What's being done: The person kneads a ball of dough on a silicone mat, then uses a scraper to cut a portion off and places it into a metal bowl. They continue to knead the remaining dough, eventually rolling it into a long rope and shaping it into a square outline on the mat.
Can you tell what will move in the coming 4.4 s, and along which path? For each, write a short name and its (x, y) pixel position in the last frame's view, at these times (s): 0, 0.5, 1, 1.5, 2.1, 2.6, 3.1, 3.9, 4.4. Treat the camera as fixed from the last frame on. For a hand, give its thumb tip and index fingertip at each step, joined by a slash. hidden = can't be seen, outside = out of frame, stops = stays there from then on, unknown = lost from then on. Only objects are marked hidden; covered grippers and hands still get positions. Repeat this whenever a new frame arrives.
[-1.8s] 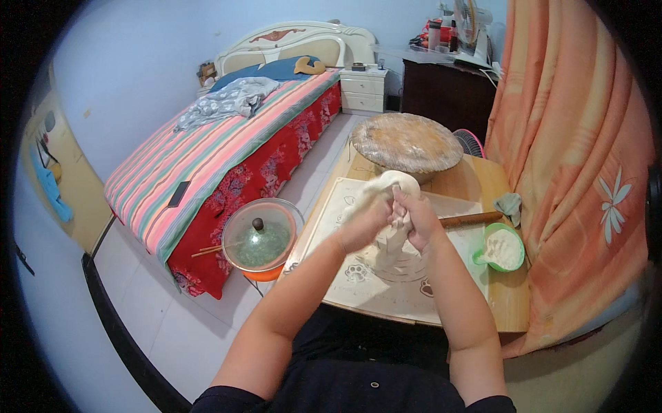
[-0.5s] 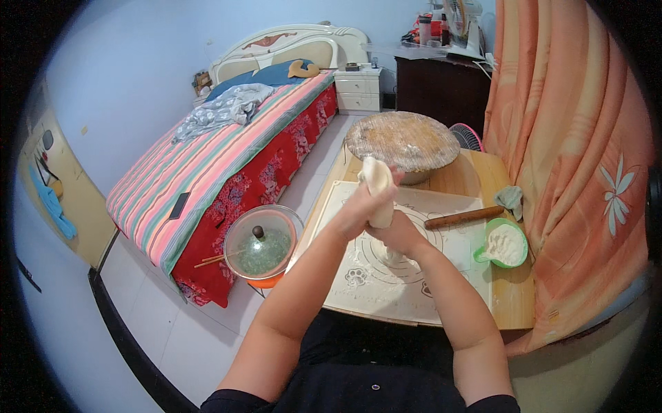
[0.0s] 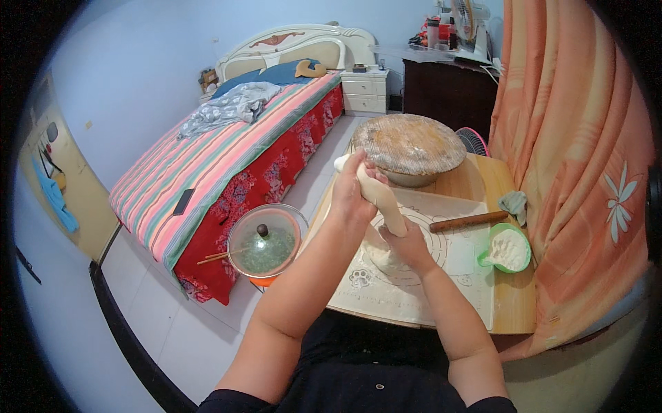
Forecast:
white dough rope: (383, 200) (399, 211) (403, 244) (394, 216) (394, 195) (388, 195) (386, 194) (389, 217) (397, 220)
left hand: (360, 147)/(365, 155) (331, 169)/(350, 170) (411, 276)/(405, 274) (377, 157)/(392, 162) (399, 199)/(404, 209) (403, 198)/(406, 194) (371, 140)/(382, 140) (372, 159)/(393, 169) (411, 235)/(415, 234)
right hand: (377, 232)/(383, 223) (404, 229)/(401, 227) (407, 198)/(404, 204) (372, 238)/(372, 227) (394, 200)/(386, 195) (382, 220)/(380, 211) (374, 217)/(379, 205) (375, 247)/(374, 239) (392, 183)/(385, 195)

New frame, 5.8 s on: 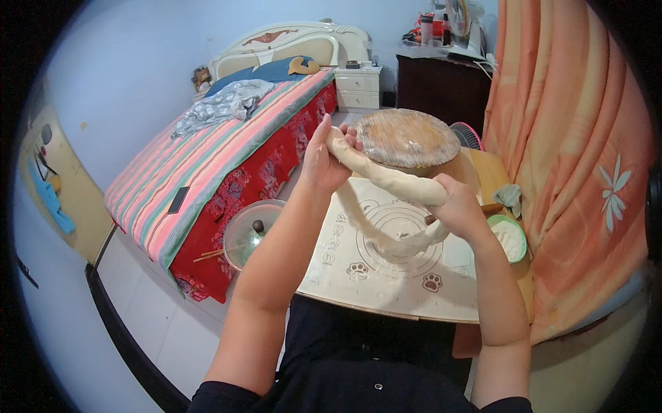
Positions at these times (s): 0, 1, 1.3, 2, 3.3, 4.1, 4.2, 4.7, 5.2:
white dough rope: (398, 186) (374, 225) (373, 224) (373, 234) (400, 236) (370, 226) (372, 228) (382, 232) (387, 234)
left hand: (325, 118)/(341, 128) (367, 288)/(379, 270) (363, 267)/(370, 240) (342, 233)/(344, 225) (395, 247)/(400, 229) (373, 292)/(381, 262) (372, 302)/(381, 276) (376, 270)/(377, 241) (341, 274)/(350, 256)
right hand: (425, 204)/(426, 192) (392, 302)/(391, 274) (397, 278)/(397, 249) (402, 242)/(399, 238) (402, 247)/(400, 235) (402, 301)/(399, 261) (396, 310)/(394, 275) (430, 276)/(431, 254) (384, 293)/(390, 256)

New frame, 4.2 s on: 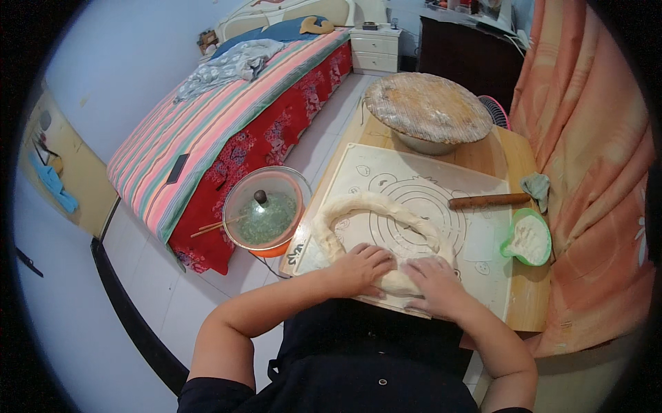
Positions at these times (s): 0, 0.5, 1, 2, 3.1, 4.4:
white dough rope: (387, 208) (399, 214) (403, 216) (373, 213) (424, 225) (423, 240)
left hand: (381, 292)/(393, 263) (389, 258)/(391, 225) (348, 257)/(360, 238) (366, 213)/(361, 186) (409, 230)/(418, 197) (414, 233)/(425, 222)
right hand: (407, 303)/(407, 264) (447, 270)/(451, 244) (395, 283)/(404, 242) (380, 212)/(390, 189) (439, 231)/(450, 209) (415, 242)/(414, 248)

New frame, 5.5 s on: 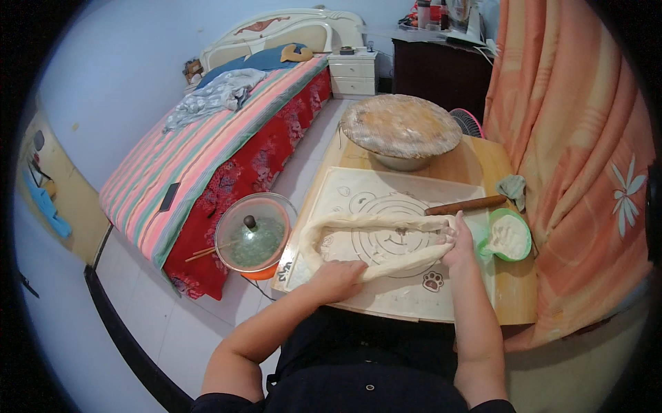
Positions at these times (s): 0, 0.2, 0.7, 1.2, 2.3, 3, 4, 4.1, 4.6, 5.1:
white dough rope: (381, 221) (378, 221) (389, 221) (392, 221) (389, 228) (383, 231) (384, 223) (401, 229) (409, 238) (398, 223)
left hand: (360, 285)/(361, 269) (340, 280)/(342, 260) (358, 290)/(360, 273) (363, 235)/(355, 212) (325, 206)/(338, 215) (322, 248)/(320, 246) (357, 224)/(354, 193) (384, 229)/(382, 197) (384, 241)/(391, 227) (349, 179)/(351, 173)
right hand: (457, 211)/(449, 221) (444, 230)/(446, 231) (394, 298)/(405, 283) (419, 257)/(424, 228) (337, 269)/(341, 262) (391, 286)/(392, 271) (404, 218)/(415, 196) (415, 227)/(425, 205) (414, 256)/(423, 239) (431, 265)/(440, 256)

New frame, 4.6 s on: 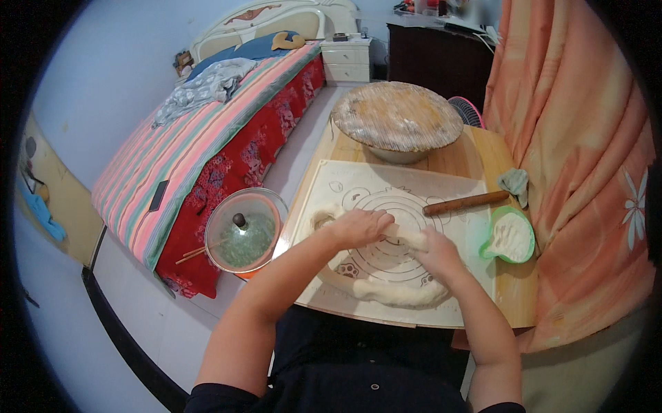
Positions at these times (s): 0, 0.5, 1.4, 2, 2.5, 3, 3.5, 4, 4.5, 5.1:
white dough rope: (405, 236) (394, 220) (389, 221) (396, 222) (394, 221) (389, 222) (369, 224) (358, 222) (380, 226) (387, 225)
left hand: (379, 241)/(387, 225) (341, 172)/(343, 167) (337, 298)/(349, 282) (391, 306)/(408, 276) (336, 286)/(340, 272) (340, 259)/(343, 233) (328, 230)/(327, 215) (295, 232)/(290, 225) (303, 218)/(307, 211) (300, 201)/(300, 199)
right hand: (411, 256)/(421, 237) (429, 266)/(439, 255) (423, 308)/(424, 293) (460, 281)/(456, 265) (370, 302)/(381, 286) (402, 276)/(408, 257) (401, 232)/(407, 216) (429, 217)/(427, 211) (297, 275)/(309, 247) (357, 298)/(363, 280)

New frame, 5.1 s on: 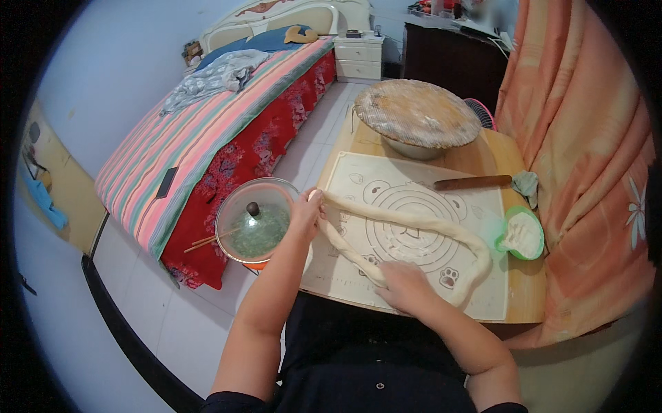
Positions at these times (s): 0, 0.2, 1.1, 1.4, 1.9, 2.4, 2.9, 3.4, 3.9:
white dough rope: (408, 219) (417, 222) (402, 218) (404, 219) (421, 220) (416, 216) (402, 197) (408, 204) (425, 210)
left hand: (319, 191)/(319, 190) (348, 214)/(344, 190) (370, 288)/(383, 275) (393, 261)/(406, 239) (395, 211)/(405, 198) (409, 222)/(412, 205) (358, 191)/(362, 170) (316, 259)/(326, 239) (390, 280)/(385, 264)
right hand: (377, 289)/(383, 272) (419, 306)/(429, 286) (435, 305)/(437, 283) (444, 275)/(449, 252) (440, 248)/(447, 225) (412, 229)/(420, 206) (432, 215)/(441, 197) (389, 283)/(384, 269) (397, 285)/(395, 261)

